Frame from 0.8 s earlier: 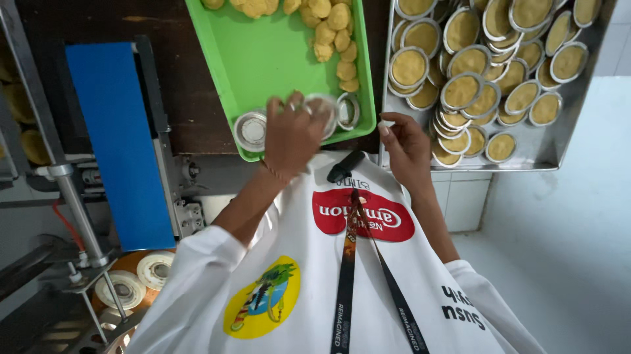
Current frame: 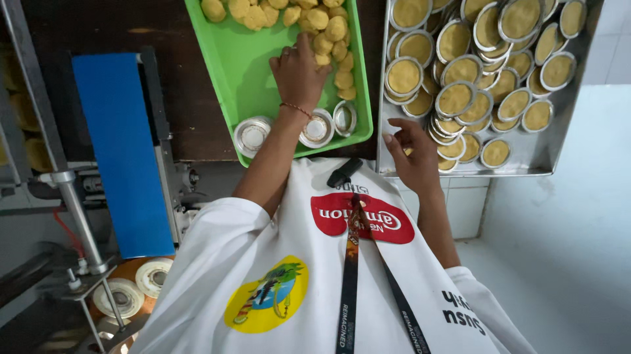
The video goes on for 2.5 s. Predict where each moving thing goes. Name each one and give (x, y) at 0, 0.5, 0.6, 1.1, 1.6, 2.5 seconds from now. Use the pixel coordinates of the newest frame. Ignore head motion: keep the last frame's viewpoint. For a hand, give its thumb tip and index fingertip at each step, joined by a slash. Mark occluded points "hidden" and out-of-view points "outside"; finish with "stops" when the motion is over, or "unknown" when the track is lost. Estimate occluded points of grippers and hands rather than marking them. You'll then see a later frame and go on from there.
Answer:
small round metal tart tin: (315, 128) (315, 128) (315, 128) (315, 127) (354, 139) (347, 123)
yellow dough ball: (322, 59) (317, 55) (316, 54) (317, 126) (355, 138) (349, 124)
left hand: (330, 68)/(308, 38) (325, 62)/(311, 29) (320, 61)/(312, 27) (319, 134)/(314, 128) (356, 134)/(341, 148) (338, 107)/(352, 132)
right hand: (388, 136)/(390, 125) (384, 136)/(389, 124) (385, 137)/(389, 125) (383, 133)/(388, 119) (360, 134)/(356, 138) (352, 126)/(363, 84)

